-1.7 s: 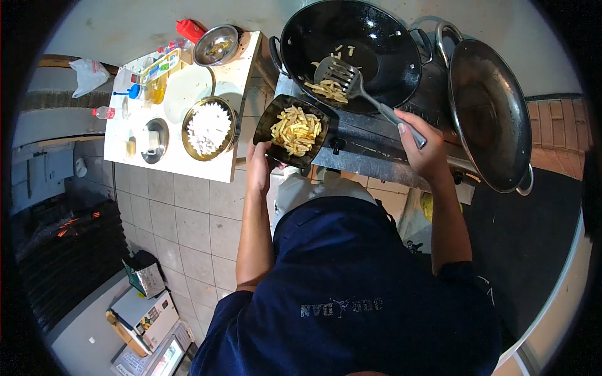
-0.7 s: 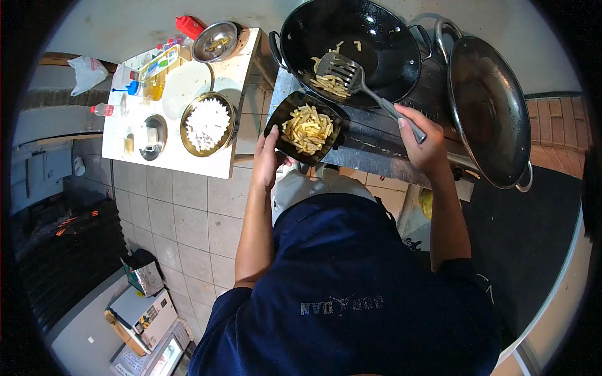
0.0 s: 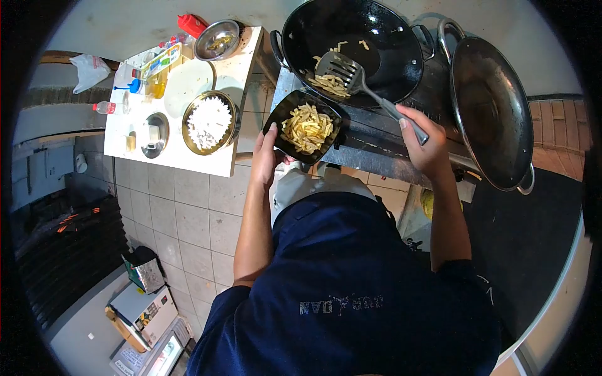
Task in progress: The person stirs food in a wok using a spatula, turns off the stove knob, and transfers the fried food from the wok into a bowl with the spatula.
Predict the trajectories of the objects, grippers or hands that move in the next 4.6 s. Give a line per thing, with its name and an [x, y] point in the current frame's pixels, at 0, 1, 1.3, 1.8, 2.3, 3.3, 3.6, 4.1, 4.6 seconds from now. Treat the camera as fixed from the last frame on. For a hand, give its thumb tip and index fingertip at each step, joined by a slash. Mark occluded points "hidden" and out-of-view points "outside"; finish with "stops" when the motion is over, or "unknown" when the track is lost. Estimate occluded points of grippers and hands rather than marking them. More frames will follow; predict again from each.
black square bowl: [303, 127] [302, 124] [305, 123] [297, 129] [288, 130] [261, 106] [259, 102] [263, 101] [267, 104]
slotted spatula with gray handle: [365, 88] [365, 88] [364, 95] [344, 125] [384, 114] [368, 48] [360, 56] [353, 65] [353, 72]
batch of fried food strips: [330, 84] [331, 83] [324, 85] [328, 65] [328, 65] [322, 54] [321, 55] [316, 59] [316, 67]
left hand: [272, 122]/[285, 131] [271, 119]/[284, 128] [274, 118]/[289, 128] [261, 126]/[281, 130] [252, 129]/[271, 132] [225, 100]/[245, 107] [226, 96]/[245, 101] [229, 94]/[245, 102] [233, 96]/[251, 102]
right hand: [403, 120]/[399, 106] [403, 120]/[398, 105] [405, 133]/[401, 116] [379, 178]/[374, 162] [403, 157]/[404, 138] [388, 58]/[391, 58] [382, 67]/[386, 69] [379, 87]/[380, 83] [388, 100]/[387, 89]

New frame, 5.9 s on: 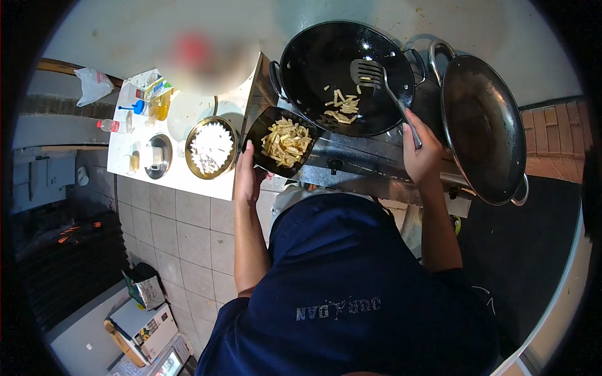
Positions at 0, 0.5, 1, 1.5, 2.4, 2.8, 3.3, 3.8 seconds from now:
black square bowl: [281, 142] [279, 140] [280, 141] [288, 145] [292, 150] stops
slotted spatula with gray handle: [388, 89] [373, 91] [373, 107] [367, 114] [361, 118] stops
batch of fried food strips: [342, 106] [341, 104] [338, 110] [334, 114] [330, 119] stops
left hand: [248, 139]/[264, 143] [246, 137]/[260, 142] [249, 135]/[263, 141] [257, 140]/[271, 145] [262, 145]/[275, 150] [260, 148]/[273, 153] stops
right hand: [406, 124]/[408, 108] [398, 113]/[397, 104] [409, 132]/[405, 122] [403, 146]/[400, 132] [391, 149]/[390, 132] [387, 149]/[386, 133] [386, 150]/[385, 134] [387, 154]/[386, 137]

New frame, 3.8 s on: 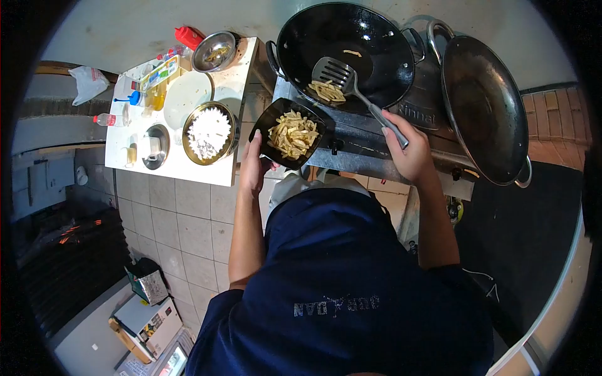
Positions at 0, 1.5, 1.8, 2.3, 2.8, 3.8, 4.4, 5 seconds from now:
black square bowl: [289, 133] [291, 133] [295, 134] [295, 134] [298, 134] [304, 134] stops
slotted spatula with gray handle: [357, 93] [361, 95] [363, 97] [361, 96] [361, 96] [359, 97] [362, 107] [349, 134]
batch of fried food strips: [326, 91] [332, 95] [333, 96] [331, 95] [331, 95] [329, 95] [329, 104] [316, 132]
left hand: [257, 128]/[269, 135] [258, 127]/[272, 132] [263, 128]/[278, 132] [263, 127]/[276, 131] [268, 126]/[280, 132] [273, 125]/[284, 131] [278, 125]/[289, 132] [273, 129]/[287, 134]
right hand: [389, 129]/[387, 111] [396, 133]/[393, 114] [397, 133]/[394, 115] [394, 131]/[391, 113] [394, 132]/[392, 115] [394, 131]/[391, 113] [398, 152]/[396, 133] [381, 189]/[378, 171]

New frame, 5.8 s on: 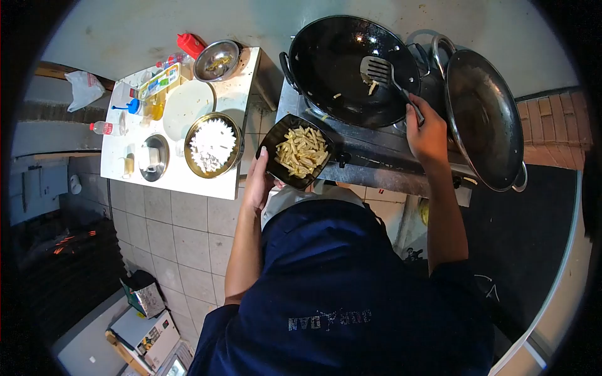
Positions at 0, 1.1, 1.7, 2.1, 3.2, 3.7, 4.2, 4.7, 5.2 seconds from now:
black square bowl: [296, 151] [289, 143] [299, 141] [299, 145] [298, 156] [302, 149] [301, 146] [303, 142] [305, 141]
slotted spatula with gray handle: [393, 83] [365, 94] [366, 98] [365, 95] [362, 100] [366, 96] [361, 89] [368, 100] [368, 103]
left hand: [263, 146]/[278, 148] [257, 136]/[273, 141] [266, 135]/[278, 138] [265, 144]/[278, 148] [265, 150]/[278, 156] [270, 146]/[283, 151] [270, 144]/[282, 150] [271, 138]/[283, 146] [274, 136]/[284, 143]
right hand: [411, 105]/[412, 94] [392, 113]/[391, 105] [397, 123]/[395, 110] [387, 112]/[385, 102] [386, 100]/[385, 107] [390, 100]/[385, 93] [388, 100]/[386, 91] [402, 116]/[396, 105] [404, 122]/[398, 109]

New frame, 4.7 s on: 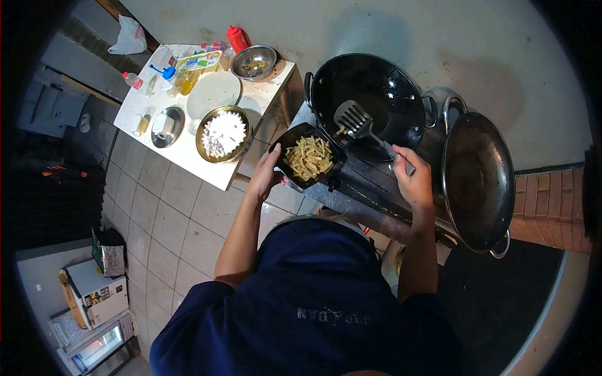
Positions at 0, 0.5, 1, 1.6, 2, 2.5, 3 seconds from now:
slotted spatula with gray handle: [372, 134] [371, 137] [373, 139] [372, 140] [370, 141] [351, 162] [388, 141]
batch of fried food strips: [309, 156] [313, 157] [312, 157] [314, 158] [315, 159] [310, 162] [299, 163]
left hand: [278, 143]/[286, 154] [282, 141]/[288, 152] [281, 142]/[289, 153] [283, 143]/[290, 154] [284, 144]/[292, 156] [276, 145]/[286, 158] [265, 149]/[276, 158]
right hand: [398, 156]/[395, 145] [398, 161]/[396, 149] [396, 166]/[394, 152] [394, 169]/[393, 154] [393, 170]/[392, 155] [375, 210]/[373, 193] [388, 174]/[388, 155]

